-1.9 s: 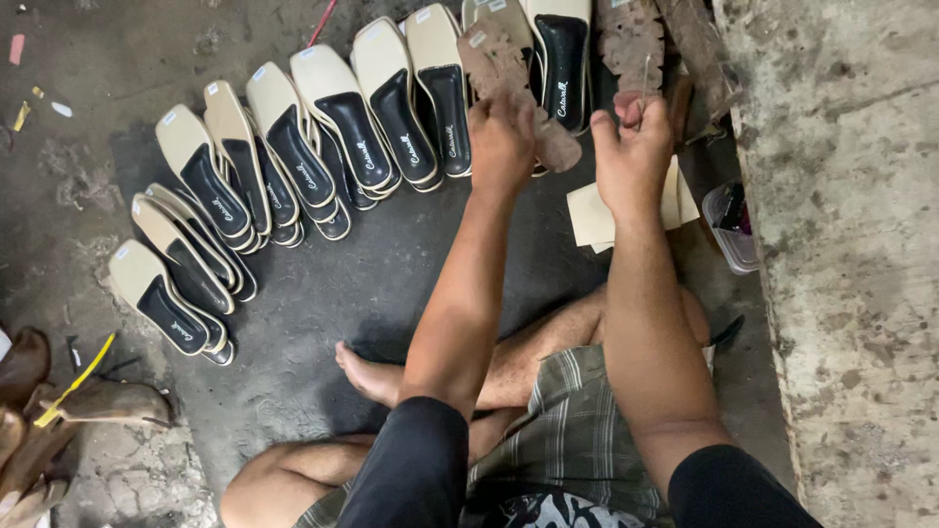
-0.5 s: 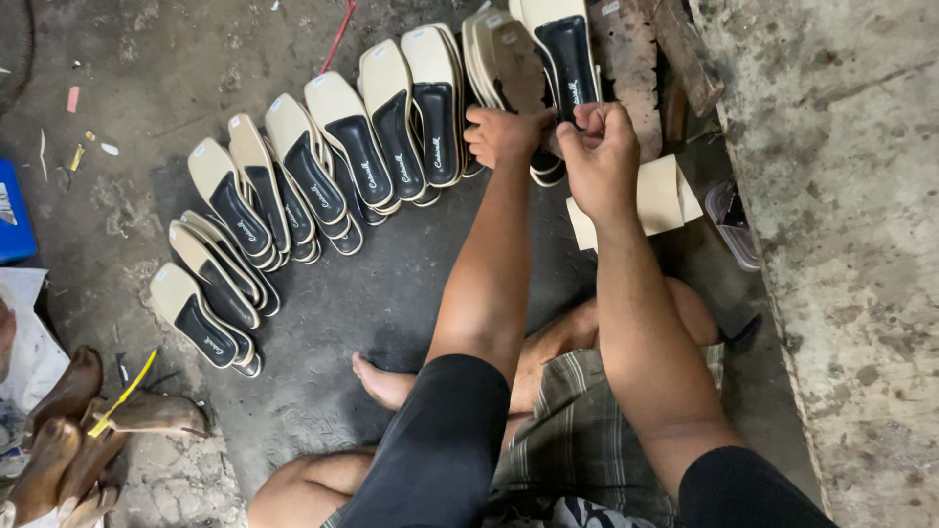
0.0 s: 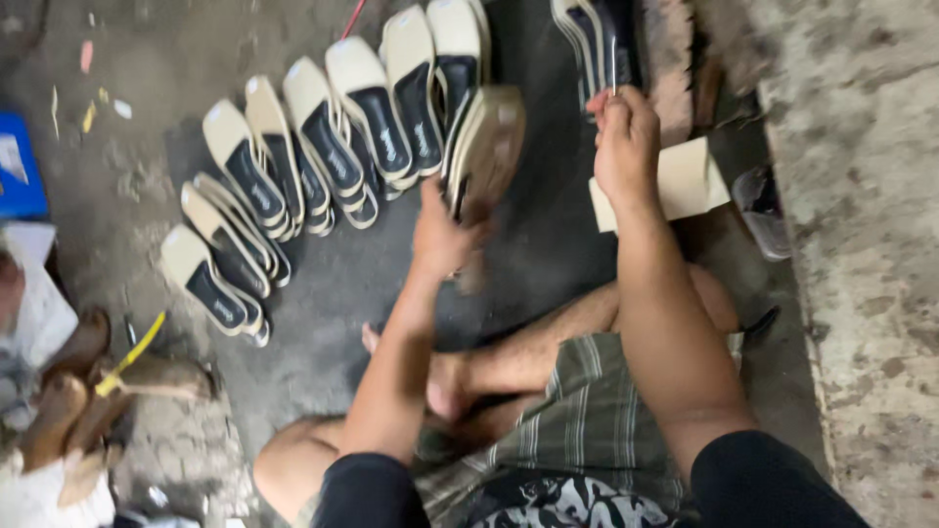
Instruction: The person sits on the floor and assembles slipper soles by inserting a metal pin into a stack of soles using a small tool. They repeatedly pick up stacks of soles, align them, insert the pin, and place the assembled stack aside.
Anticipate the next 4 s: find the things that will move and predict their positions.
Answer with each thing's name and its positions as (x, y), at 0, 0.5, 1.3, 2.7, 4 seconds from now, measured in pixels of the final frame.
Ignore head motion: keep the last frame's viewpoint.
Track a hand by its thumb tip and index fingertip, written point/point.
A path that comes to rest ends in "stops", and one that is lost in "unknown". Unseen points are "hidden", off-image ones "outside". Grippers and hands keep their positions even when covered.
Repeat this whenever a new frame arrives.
stack of cream and black soles: (469, 164) (407, 242) (393, 269) (434, 405) (433, 446)
notched brown sole template: (493, 161) (433, 246) (438, 256) (416, 410) (412, 440)
thin metal pin tool: (613, 70) (478, 194) (455, 229) (514, 260) (509, 380)
left hand: (487, 224)/(443, 179) (427, 261)/(392, 222) (443, 259)/(428, 227) (407, 332)/(401, 286) (415, 372)/(436, 318)
right hand: (612, 97)/(594, 111) (484, 217)/(479, 182) (468, 248)/(450, 219) (478, 274)/(480, 262) (448, 376)/(463, 381)

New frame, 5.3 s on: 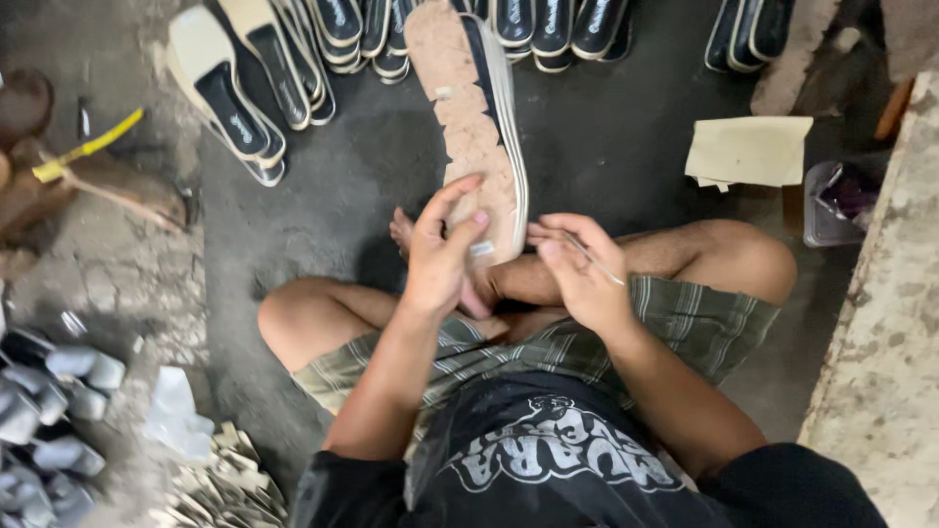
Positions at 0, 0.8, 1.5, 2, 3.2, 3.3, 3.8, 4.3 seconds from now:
stack of cream and black soles: (496, 132) (531, 196) (536, 203) (499, 202) (92, 423) (138, 425) (120, 356) hidden
notched brown sole template: (467, 129) (494, 185) (495, 185) (526, 241) (462, 334) (449, 378) (533, 184) outside
thin metal pin tool: (591, 258) (576, 329) (605, 353) (615, 299) hidden hidden hidden hidden
left hand: (484, 221)/(479, 185) (494, 292)/(491, 243) (481, 290)/(489, 239) (464, 274)/(454, 181) (135, 387)/(144, 383) (167, 399)/(167, 409) (135, 331)/(87, 356) (372, 184)/(351, 165)
right hand: (547, 248)/(545, 223) (512, 299)/(538, 310) (524, 308)/(549, 322) (554, 253)/(547, 244) (476, 373)/(462, 367) (469, 400)/(472, 389) (541, 220)/(555, 199) outside

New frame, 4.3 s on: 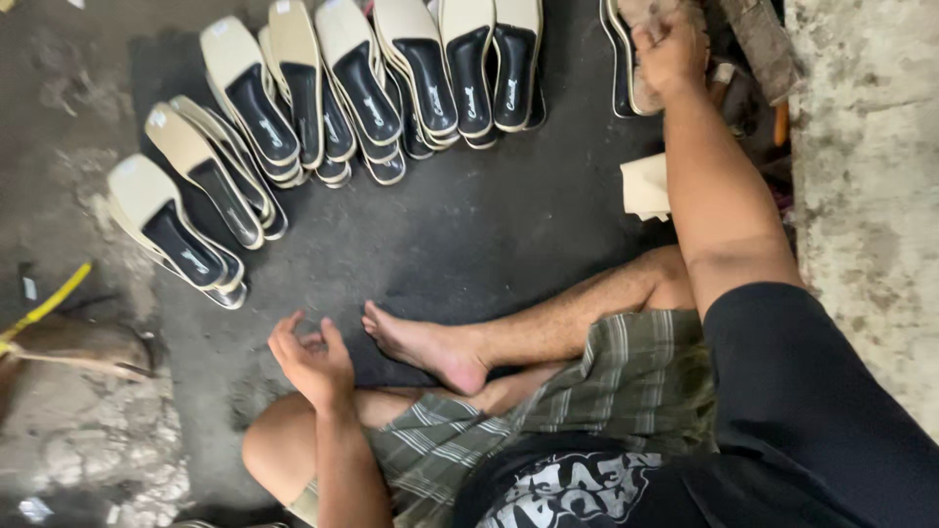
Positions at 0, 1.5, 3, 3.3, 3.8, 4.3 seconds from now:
stack of cream and black soles: (628, 56) (492, 162) (422, 229) (422, 234) (508, 393) (518, 427)
notched brown sole template: (656, 37) (496, 192) (410, 254) (407, 271) (468, 396) (479, 420)
thin metal pin tool: hidden hidden (503, 203) (501, 199) (596, 318) (595, 369)
left hand: (330, 321)/(304, 312) (451, 264)/(413, 230) (482, 236)/(471, 200) (481, 231)/(469, 200) (477, 320)/(463, 266) (485, 354)/(473, 287)
right hand: (637, 28)/(662, 24) (504, 227)/(517, 178) (507, 232)/(499, 191) (510, 224)/(506, 197) (535, 321)/(559, 315) (523, 368)/(551, 366)

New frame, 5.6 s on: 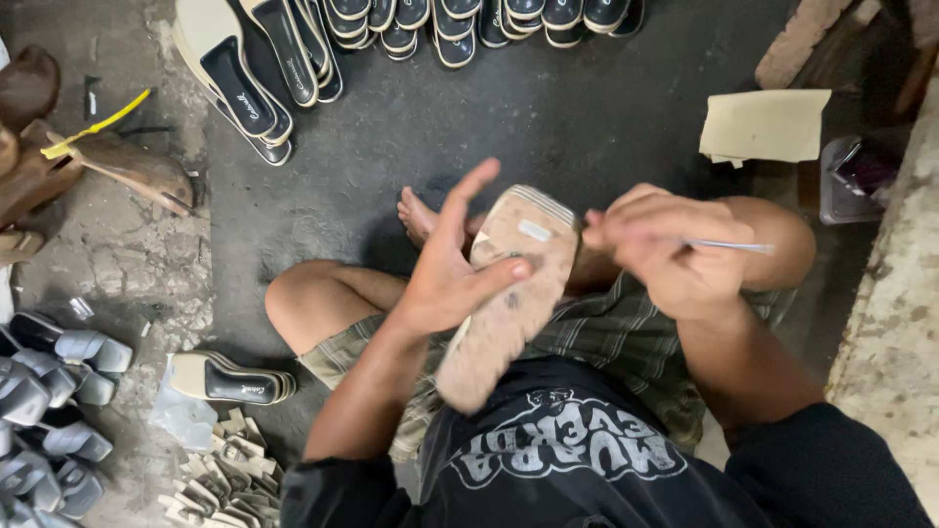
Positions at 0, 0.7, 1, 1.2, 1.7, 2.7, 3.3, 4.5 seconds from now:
stack of cream and black soles: (525, 279) (527, 98) (506, 100) (534, 119) (552, 128) (563, 143) (469, 243) (158, 399)
notched brown sole template: (506, 301) (500, 90) (475, 100) (498, 113) (514, 125) (530, 131) (515, 257) (460, 273)
thin metal pin tool: (697, 243) (604, 214) (596, 243) (588, 268) (592, 272) (634, 304) (597, 229) hidden
left hand: (528, 270)/(491, 169) (543, 227)/(532, 183) (493, 201)/(483, 175) (494, 217)/(488, 193) (510, 231)/(499, 204) (499, 233)/(504, 211) (509, 244)/(444, 153) (177, 337)/(161, 357)
right hand: (614, 238)/(611, 227) (553, 198)/(558, 173) (549, 223)/(541, 204) (549, 235)/(545, 222) (528, 243)/(558, 250) (549, 261)/(572, 272) (523, 246)/(558, 201) (501, 323)/(507, 319)

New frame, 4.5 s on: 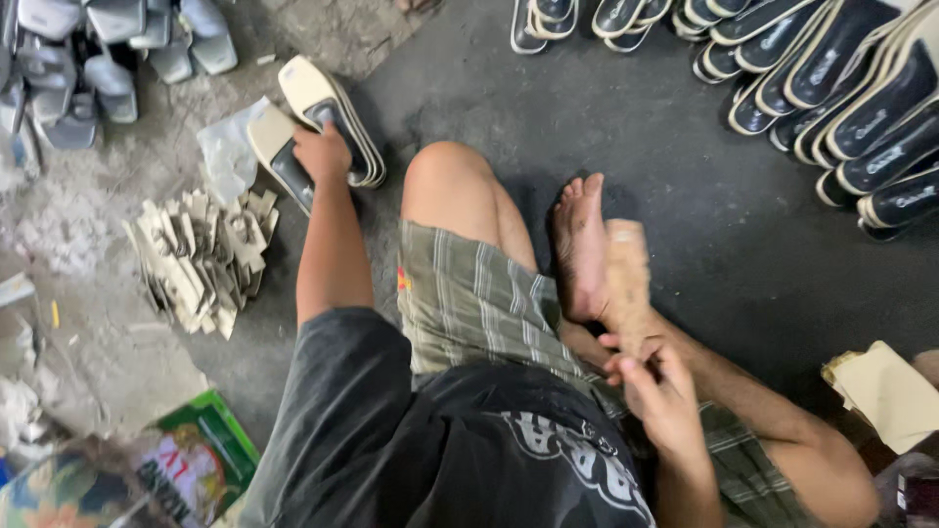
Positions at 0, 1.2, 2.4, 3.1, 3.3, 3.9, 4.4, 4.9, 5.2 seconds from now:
stack of cream and black soles: (286, 157) (478, 202) stops
stack of cream and black soles: (888, 158) (888, 158) outside (903, 159) (839, 217) (818, 193) (801, 189) (789, 188) (861, 241)
notched brown sole template: (628, 293) outside outside (890, 204) (844, 243) (853, 232) (753, 202) (740, 199) (851, 262)
thin metal pin tool: hidden hidden hidden hidden hidden (901, 238) (893, 226) (896, 225) (937, 282)
left hand: (324, 119)/(295, 121) (928, 148)/(888, 161) outside (831, 233)/(839, 170) (785, 234)/(832, 184) (833, 234)/(887, 199) (837, 234)/(888, 201) (837, 232)/(868, 201) (915, 247)/(938, 192)
right hand: (627, 360)/(632, 360) outside outside outside outside (870, 262)/(899, 230) (867, 258)/(900, 221) (863, 255)/(902, 220) outside

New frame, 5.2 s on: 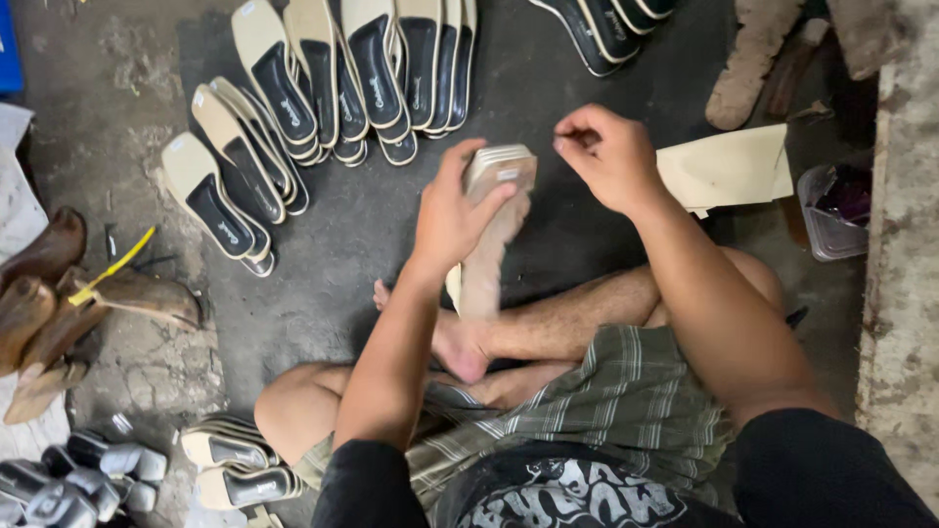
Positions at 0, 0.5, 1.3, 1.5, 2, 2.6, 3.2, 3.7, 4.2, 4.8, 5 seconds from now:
stack of cream and black soles: (481, 220) (493, 376) (489, 381) (489, 381) (457, 273) (440, 139) (509, 195) (524, 195) (532, 200) (529, 181) (479, 198)
notched brown sole template: (491, 238) (469, 368) (463, 374) (462, 375) (486, 283) (431, 172) (471, 193) (490, 197) (497, 198) (502, 188) (499, 224)
thin metal pin tool: (543, 194) (604, 315) (631, 322) (635, 323) (580, 252) (591, 211) (571, 294) (582, 295) (613, 310) (613, 263) (577, 244)
left hand: (506, 192)/(476, 151) (501, 291)/(510, 251) (499, 297)/(509, 256) (497, 299)/(508, 257) (503, 292)/(468, 194) (513, 246)/(494, 216) (484, 278)/(476, 258) (506, 287)/(493, 264) (503, 287)/(496, 262) (500, 286)/(492, 236) (468, 265)/(410, 195)
right hand: (560, 143)/(563, 130) (534, 310)/(558, 310) (546, 313)/(563, 319) (550, 313)/(567, 321) (531, 263)/(523, 228) (532, 219)/(535, 188) (523, 276)/(529, 271) (524, 283)/(546, 284) (534, 286)/(555, 296) (549, 260)/(553, 257) (532, 247)/(542, 220)

